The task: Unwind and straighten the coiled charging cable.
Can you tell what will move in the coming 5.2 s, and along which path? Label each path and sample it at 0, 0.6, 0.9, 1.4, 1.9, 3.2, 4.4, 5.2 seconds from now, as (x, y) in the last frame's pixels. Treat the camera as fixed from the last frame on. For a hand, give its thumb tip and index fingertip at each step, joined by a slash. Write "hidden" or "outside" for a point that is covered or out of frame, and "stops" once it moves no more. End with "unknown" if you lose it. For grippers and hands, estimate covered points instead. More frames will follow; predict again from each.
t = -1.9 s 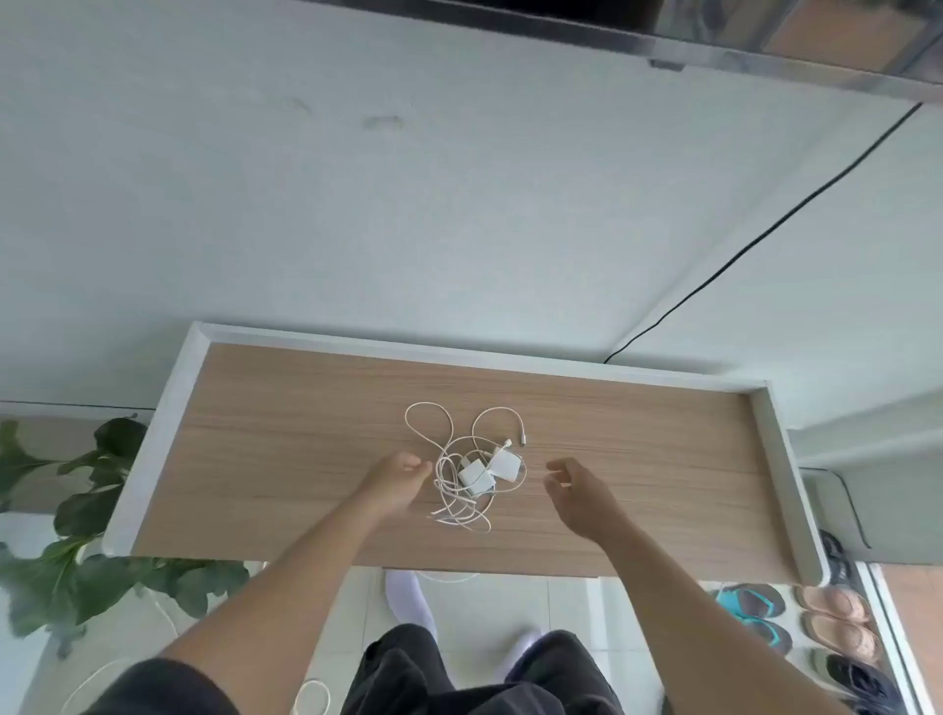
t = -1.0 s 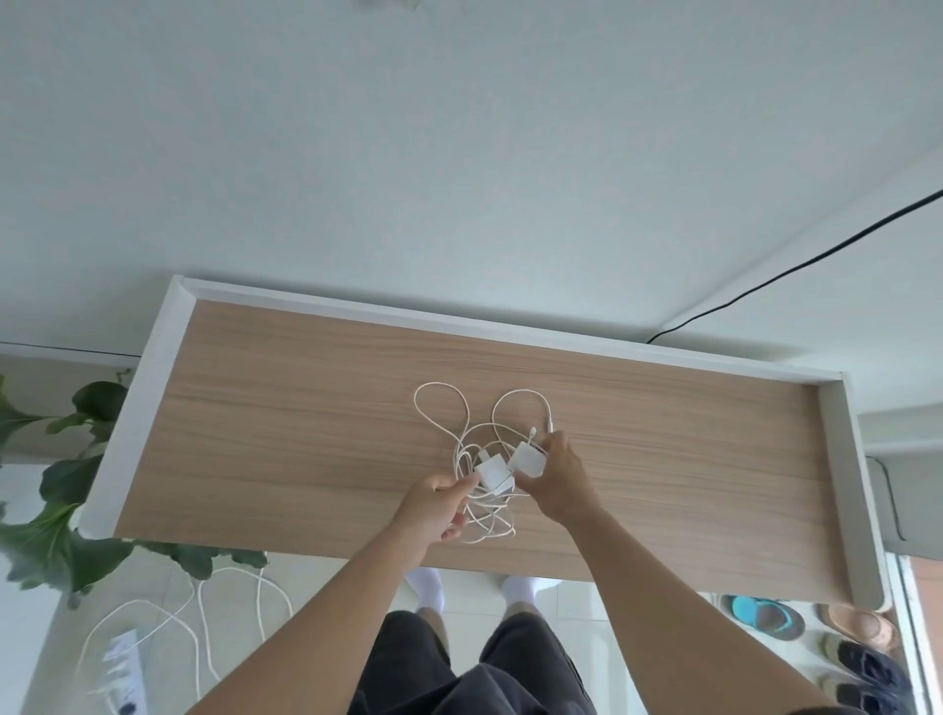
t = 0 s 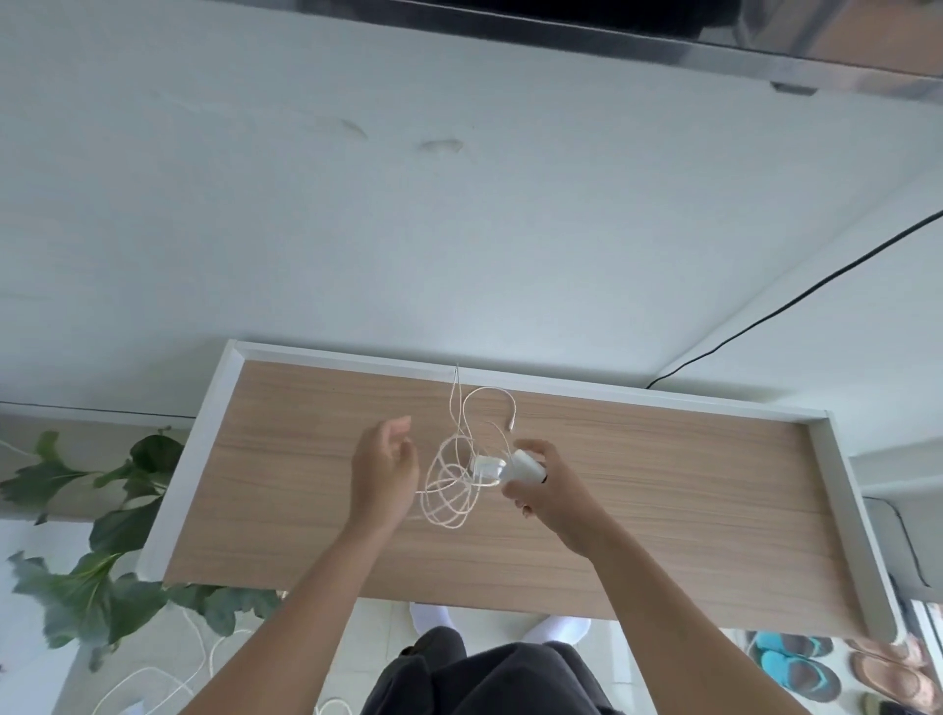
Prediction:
small white charger with long cable: (525, 469) (516, 455) (531, 465) (510, 472) (452, 512) hidden (375, 446) (303, 469)
left hand: (404, 441)/(412, 422) (509, 460)/(504, 461) (446, 410)/(466, 427) (370, 387)/(386, 387) (422, 360)/(445, 376) (452, 377)/(459, 371) (365, 351)/(383, 371) (436, 396)/(446, 407)
right hand: (501, 490)/(514, 450) (508, 440)/(508, 448) (518, 428)/(515, 444) (515, 430)/(502, 447) (458, 481)/(447, 504) (453, 387)/(459, 420) (498, 378)/(492, 401) (479, 391)/(467, 412)

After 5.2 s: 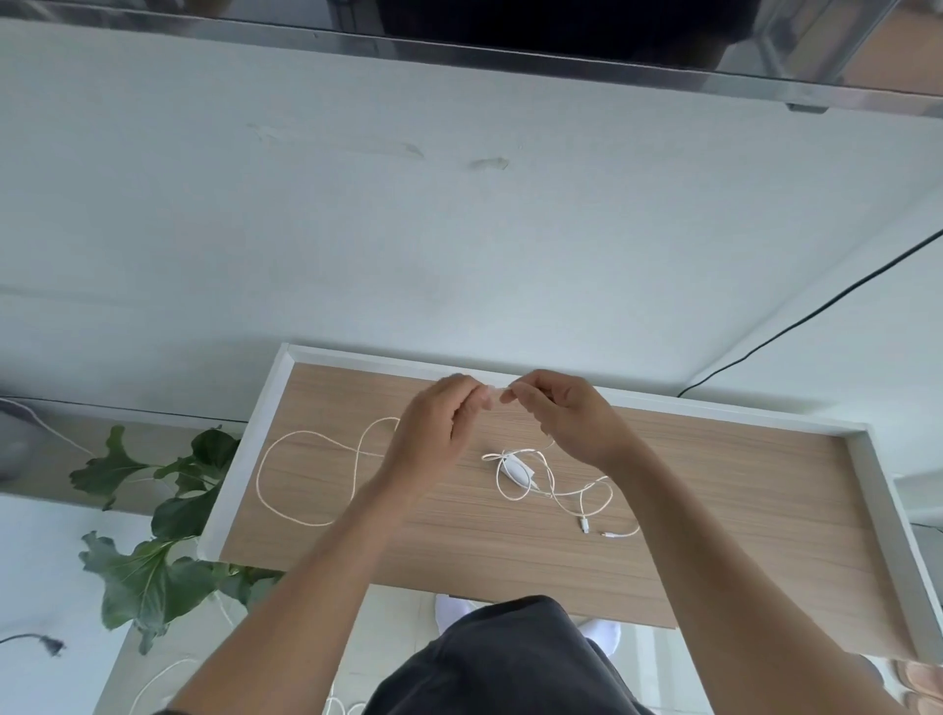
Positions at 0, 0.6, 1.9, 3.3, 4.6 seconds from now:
small white charger with long cable: (358, 450) (414, 432) (410, 426) (413, 431) (434, 425)
left hand: (478, 387)/(486, 399) (345, 355)/(363, 363) (501, 400)/(497, 423) (439, 483)/(426, 503) (554, 425)/(538, 451)
right hand: (518, 384)/(507, 404) (555, 393)/(552, 422) (545, 393)/(532, 418) (541, 480)/(541, 445) (610, 373)/(610, 406)

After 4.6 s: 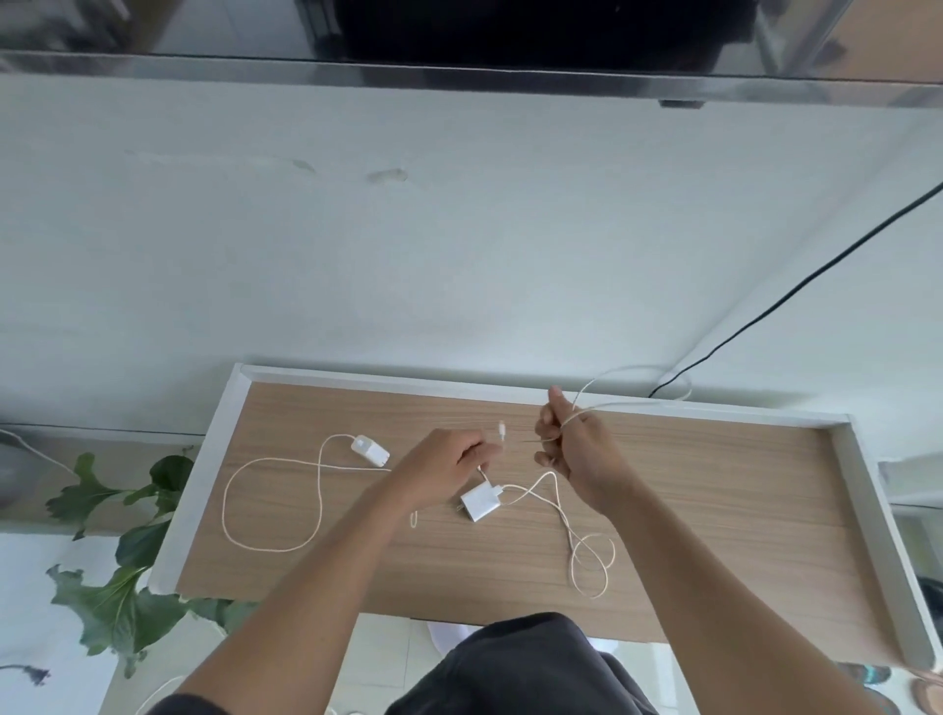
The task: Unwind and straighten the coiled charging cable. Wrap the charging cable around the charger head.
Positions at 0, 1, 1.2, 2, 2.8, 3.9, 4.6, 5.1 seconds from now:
large white charger with cable: (480, 501) (480, 501) (480, 501) (480, 501) (489, 494) (400, 441) (278, 365) (278, 379)
left hand: (495, 445)/(480, 473) (490, 423)/(488, 443) (451, 429)/(454, 449) (508, 423)/(507, 379) (491, 510)/(479, 491) (400, 453)/(381, 440) (266, 371)/(281, 362) (275, 381)/(286, 379)
right hand: (551, 387)/(549, 423) (640, 397)/(622, 419) (707, 410)/(682, 416) (705, 432)/(716, 425) (573, 491)/(566, 469) (449, 439)/(455, 416) (496, 497)/(491, 516) (562, 452)/(544, 492)

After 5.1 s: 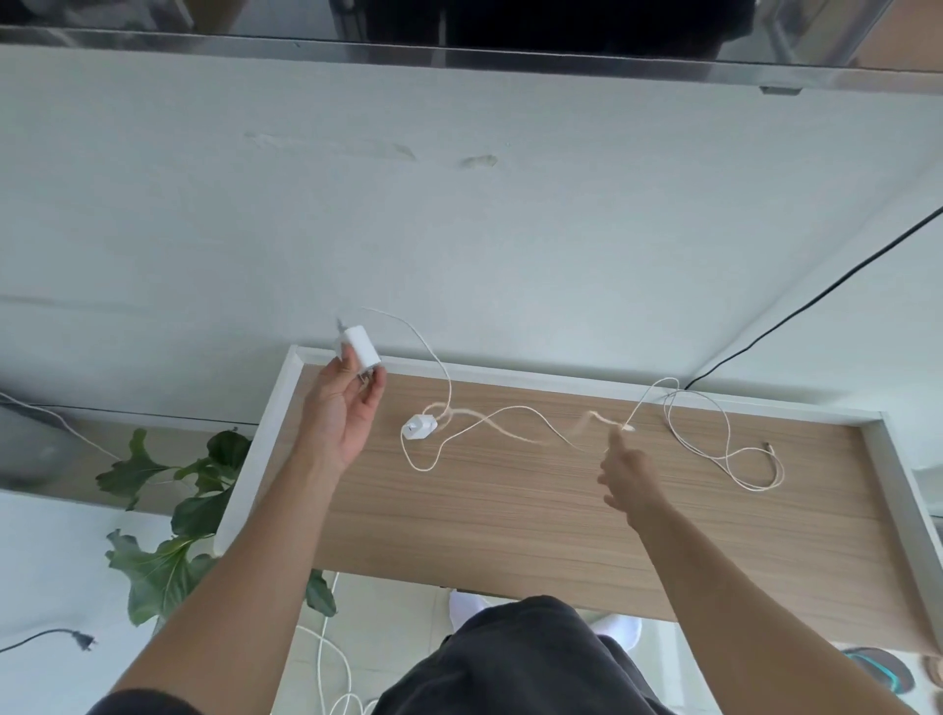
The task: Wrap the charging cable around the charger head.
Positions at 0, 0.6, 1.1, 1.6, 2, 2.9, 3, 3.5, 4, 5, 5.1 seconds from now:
large white charger with cable: (359, 348) (423, 334) (363, 325) (481, 406) (466, 413) (400, 374) (425, 378) (469, 379) (473, 374) (482, 387) (489, 393)
left hand: (356, 350)/(365, 349) (415, 334)/(417, 334) (356, 328)/(375, 320) (473, 403)/(497, 402) (469, 410)/(483, 402) (403, 370)/(406, 362) (428, 376)/(431, 367) (469, 376)/(473, 371) (470, 380)/(474, 376) (478, 383)/(464, 382) (485, 382)/(480, 373)
right hand: (611, 431)/(592, 470) (499, 414)/(494, 437) (533, 446)/(529, 464) (505, 427)/(509, 448) (505, 412)/(510, 430) (596, 457)/(599, 445) (580, 471)/(594, 433) (532, 368)/(522, 354) (504, 389)/(499, 392) (526, 380)/(525, 382) (516, 377)/(516, 378)

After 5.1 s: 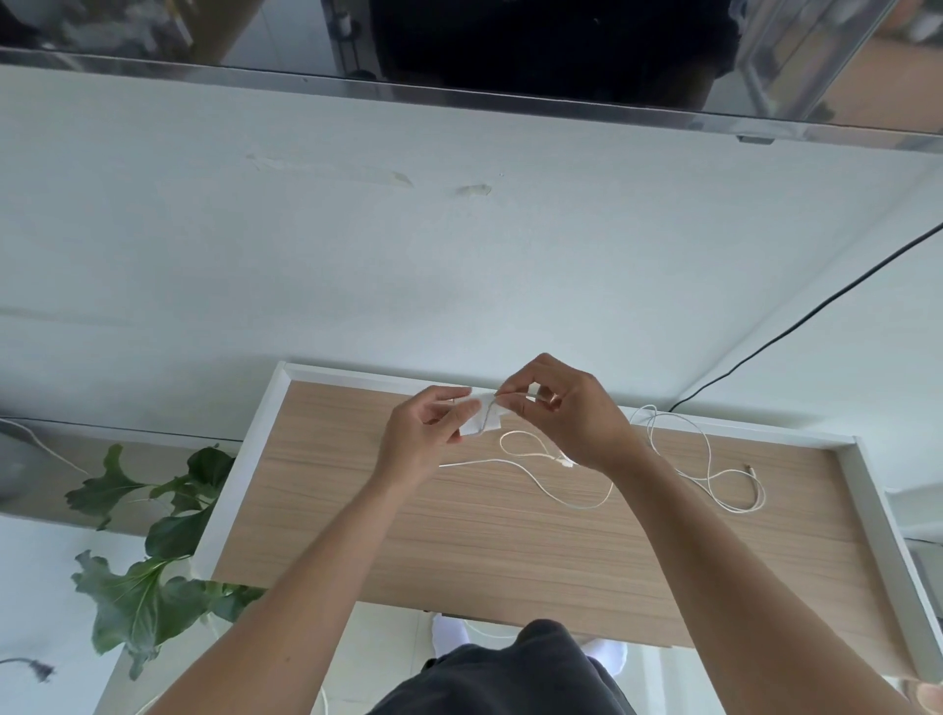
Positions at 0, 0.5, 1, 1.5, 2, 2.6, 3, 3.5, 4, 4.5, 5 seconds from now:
large white charger with cable: (479, 414) (498, 406) (485, 410) (508, 427) (501, 403) (497, 432) (513, 437) (478, 377) (475, 388) (458, 407) (486, 450)
left hand: (475, 403)/(470, 394) (475, 405)/(489, 385) (478, 406)/(469, 394) (485, 417)/(497, 397) (477, 401)/(483, 390) (481, 417)/(485, 400) (490, 423)/(504, 406) (450, 372)/(460, 361) (451, 379)/(456, 374) (438, 405)/(437, 391) (463, 440)/(478, 425)
right hand: (506, 400)/(506, 400) (523, 400)/(515, 420) (475, 450)/(498, 473) (512, 381)/(523, 392) (506, 418)/(501, 452) (502, 398)/(508, 423) (517, 398)/(549, 417) (510, 452)/(514, 462) (485, 422)/(472, 432) (473, 422)/(474, 449) (495, 404)/(521, 407)

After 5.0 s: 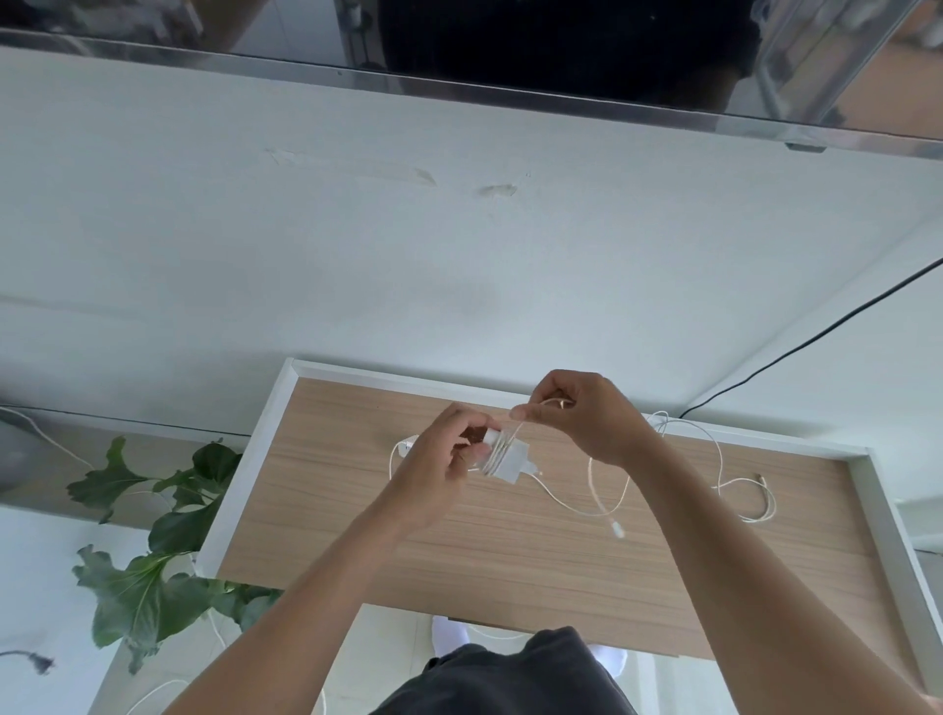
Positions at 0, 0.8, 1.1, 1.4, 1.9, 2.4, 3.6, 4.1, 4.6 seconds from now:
large white charger with cable: (504, 456) (469, 430) (489, 450) (501, 441) (503, 424) (513, 424) (491, 423) (498, 428) (509, 435)
left hand: (480, 445)/(496, 430) (446, 428)/(447, 412) (463, 441)/(480, 425) (474, 432)/(489, 416) (497, 417)/(504, 407) (497, 418)/(510, 413) (480, 401)/(490, 421) (485, 408)/(494, 421) (498, 412)/(505, 423)
right hand: (515, 410)/(540, 413) (495, 424)/(487, 461) (512, 413)/(519, 435) (520, 404)/(526, 432) (525, 424)/(528, 427) (532, 427)/(537, 428) (527, 436)/(532, 467) (522, 426)/(533, 437) (530, 409)/(535, 418)

